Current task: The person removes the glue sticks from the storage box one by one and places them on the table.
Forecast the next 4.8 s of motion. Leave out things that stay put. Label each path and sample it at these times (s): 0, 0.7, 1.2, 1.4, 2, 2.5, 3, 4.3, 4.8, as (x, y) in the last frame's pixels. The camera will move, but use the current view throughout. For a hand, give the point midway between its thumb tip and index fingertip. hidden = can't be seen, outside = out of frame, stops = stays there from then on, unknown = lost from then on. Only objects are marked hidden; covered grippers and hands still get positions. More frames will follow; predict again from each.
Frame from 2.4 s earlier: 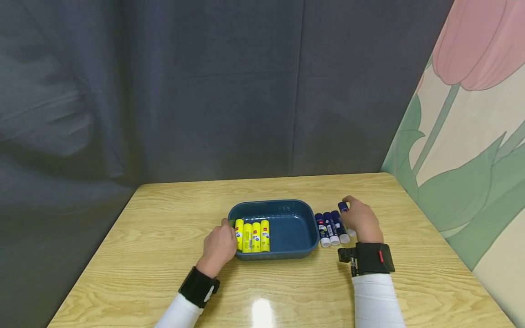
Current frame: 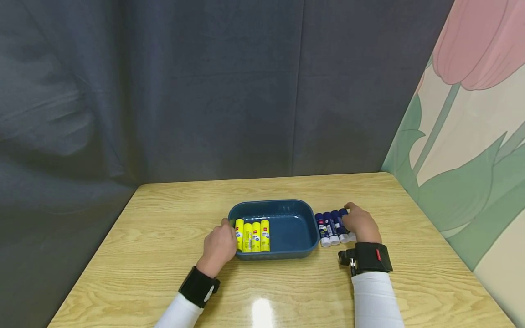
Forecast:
right hand: (353, 213) (354, 212) (354, 214) (354, 215) (355, 215) (356, 216) (352, 210) (319, 216) (319, 217)

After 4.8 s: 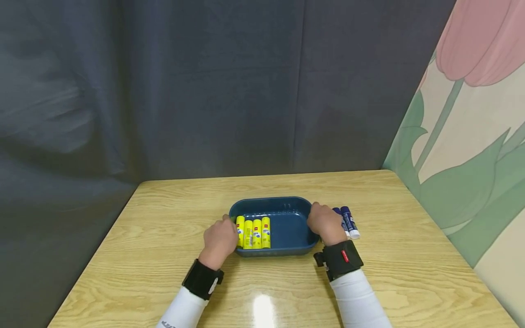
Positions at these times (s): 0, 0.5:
left hand: (236, 224) (246, 211)

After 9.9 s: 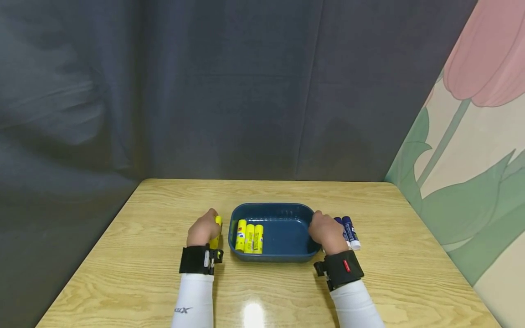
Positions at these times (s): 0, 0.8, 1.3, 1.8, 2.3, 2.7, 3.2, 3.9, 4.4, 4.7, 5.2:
left hand: (224, 221) (224, 223) (224, 223) (222, 219) (231, 210) (255, 212) (270, 225) (271, 237) (276, 230) stops

